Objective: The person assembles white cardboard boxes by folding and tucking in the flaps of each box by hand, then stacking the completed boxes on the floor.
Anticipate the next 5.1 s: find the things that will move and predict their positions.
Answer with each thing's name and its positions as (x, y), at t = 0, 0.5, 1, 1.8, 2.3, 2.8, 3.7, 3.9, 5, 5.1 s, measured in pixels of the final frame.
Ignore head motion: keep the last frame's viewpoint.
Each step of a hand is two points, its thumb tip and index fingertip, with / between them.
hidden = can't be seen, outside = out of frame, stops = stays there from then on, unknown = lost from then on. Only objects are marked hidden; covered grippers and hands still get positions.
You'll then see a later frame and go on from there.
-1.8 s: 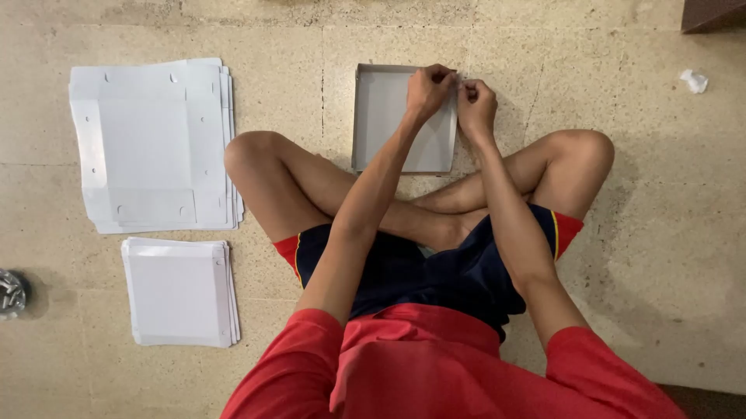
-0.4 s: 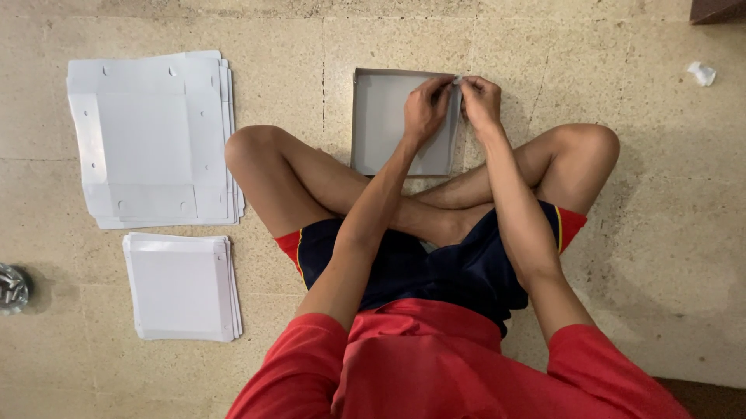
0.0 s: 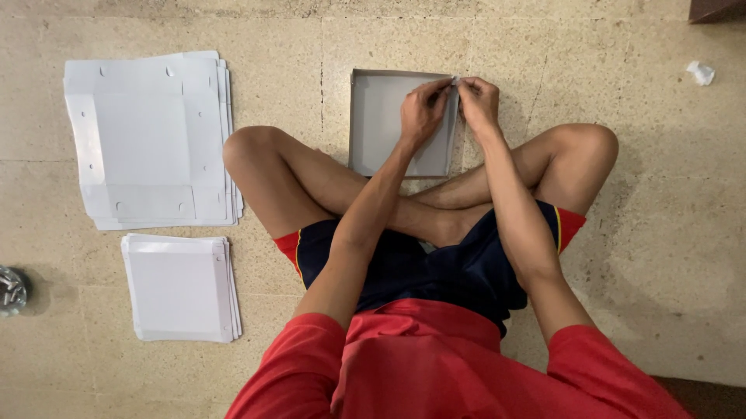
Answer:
shallow white cardboard box with gray interior: (401, 123) (400, 123) (399, 122) (399, 122) (400, 122) (400, 122) (394, 116) (393, 112) (409, 90) (411, 93)
left hand: (449, 90)/(451, 80) (447, 91)/(454, 80) (442, 91)/(447, 83) (432, 87)/(437, 86) (432, 90)/(437, 87) (431, 89)/(439, 87) (445, 89)/(442, 89) (451, 88)/(443, 92) (426, 137)/(429, 134) (423, 142)/(426, 138)
right hand: (460, 83)/(453, 86) (454, 82)/(451, 88) (451, 79)/(452, 85) (454, 79)/(453, 87) (452, 83)/(452, 89) (443, 82)/(456, 80) (458, 90)/(459, 89) (460, 101)/(461, 100) (462, 148)/(462, 143) (471, 139)/(474, 131)

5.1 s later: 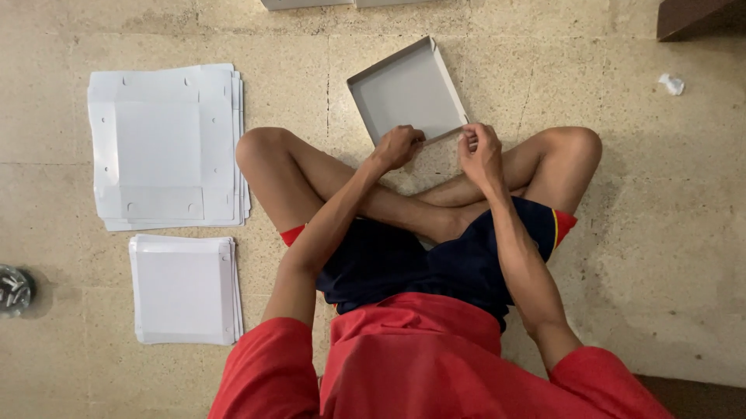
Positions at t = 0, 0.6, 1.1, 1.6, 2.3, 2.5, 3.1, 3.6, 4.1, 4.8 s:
left hand: (419, 142)/(421, 140) (375, 146)/(358, 159) (370, 147)/(360, 150) stops
right hand: (462, 136)/(465, 129) (459, 134)/(462, 139) (455, 138)/(458, 148) stops

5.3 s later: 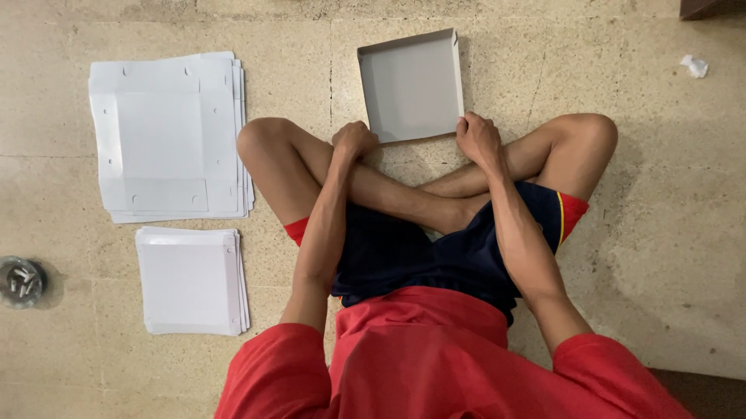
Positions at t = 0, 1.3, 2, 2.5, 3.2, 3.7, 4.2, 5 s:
shallow white cardboard box with gray interior: (410, 87) (410, 83) (407, 73) (403, 71) (402, 73) (401, 74) (402, 75) (393, 87)
left hand: (374, 139)/(364, 143) (444, 137)/(444, 133) (441, 123)/(440, 121) (439, 121)/(447, 113) stops
right hand: (462, 120)/(465, 134) (454, 116)/(459, 133) (457, 111)/(457, 121) (451, 109)/(451, 117) stops

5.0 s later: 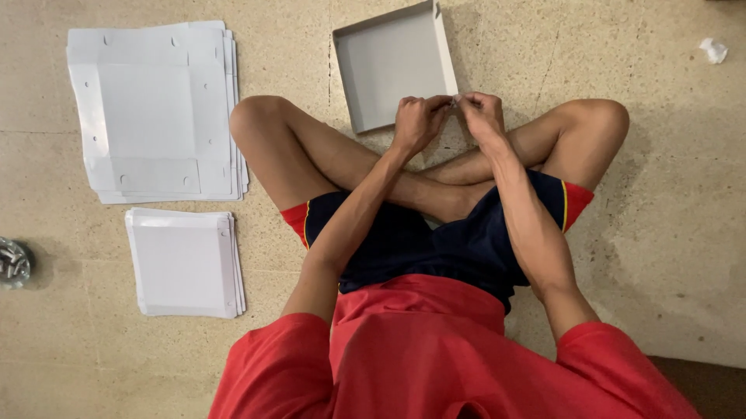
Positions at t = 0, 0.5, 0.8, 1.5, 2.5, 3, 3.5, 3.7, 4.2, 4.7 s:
shallow white cardboard box with gray interior: (394, 64) (393, 65) (392, 65) (389, 67) (389, 66) (395, 71) (409, 73) (415, 69) stops
left hand: (443, 107)/(451, 98) (442, 110)/(450, 99) (443, 108)/(448, 99) (442, 109)/(440, 107) (437, 108)/(437, 111) (380, 88)/(372, 78) (380, 129)/(367, 135) (373, 122)/(363, 125) stops
right hand: (453, 94)/(450, 100) (453, 96)/(449, 102) (452, 99)/(448, 105) (451, 109)/(448, 111) (448, 110)/(450, 110) (455, 112)/(458, 123) (463, 116)/(470, 130) stops

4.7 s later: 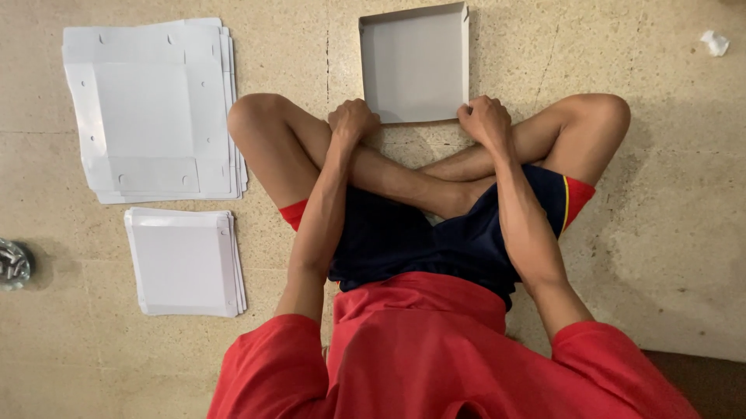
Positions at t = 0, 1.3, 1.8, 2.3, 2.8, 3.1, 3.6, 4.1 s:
shallow white cardboard box with gray interior: (415, 64) (417, 63) (416, 63) (416, 63) (418, 67) (415, 64) (417, 74) (418, 85)
left hand: (371, 117)/(362, 119) (370, 115)/(360, 117) (374, 117)/(362, 119) (373, 118)/(360, 118) (372, 122)/(362, 125) (376, 116)/(364, 121) (390, 87)/(384, 83) (468, 34)/(449, 57)
right hand: (464, 110)/(470, 127) (465, 107)/(470, 122) (467, 108)/(474, 123) (468, 109)/(474, 123) (464, 113)/(470, 129) (464, 104)/(471, 120) (468, 111)/(472, 117) (464, 126)/(467, 128)

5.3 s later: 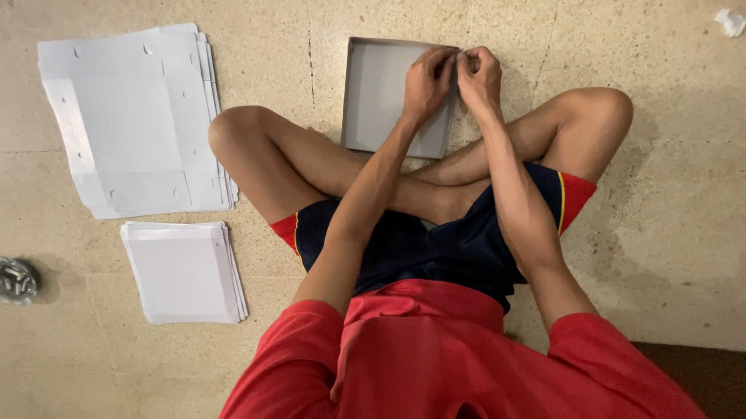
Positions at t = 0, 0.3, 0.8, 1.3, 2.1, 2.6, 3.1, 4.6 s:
left hand: (453, 58)/(459, 53) (450, 60)/(456, 53) (449, 62)/(454, 54) (448, 62)/(452, 56) (450, 62)/(454, 57) (449, 63)/(454, 59) (444, 63)/(452, 57) (353, 55)/(357, 53)
right hand: (461, 53)/(460, 60) (462, 54)/(458, 59) (461, 55)/(456, 60) (460, 54)/(456, 60) (459, 56)/(453, 61) (458, 55)/(451, 62) (459, 64)/(452, 65) (449, 46)/(455, 32)

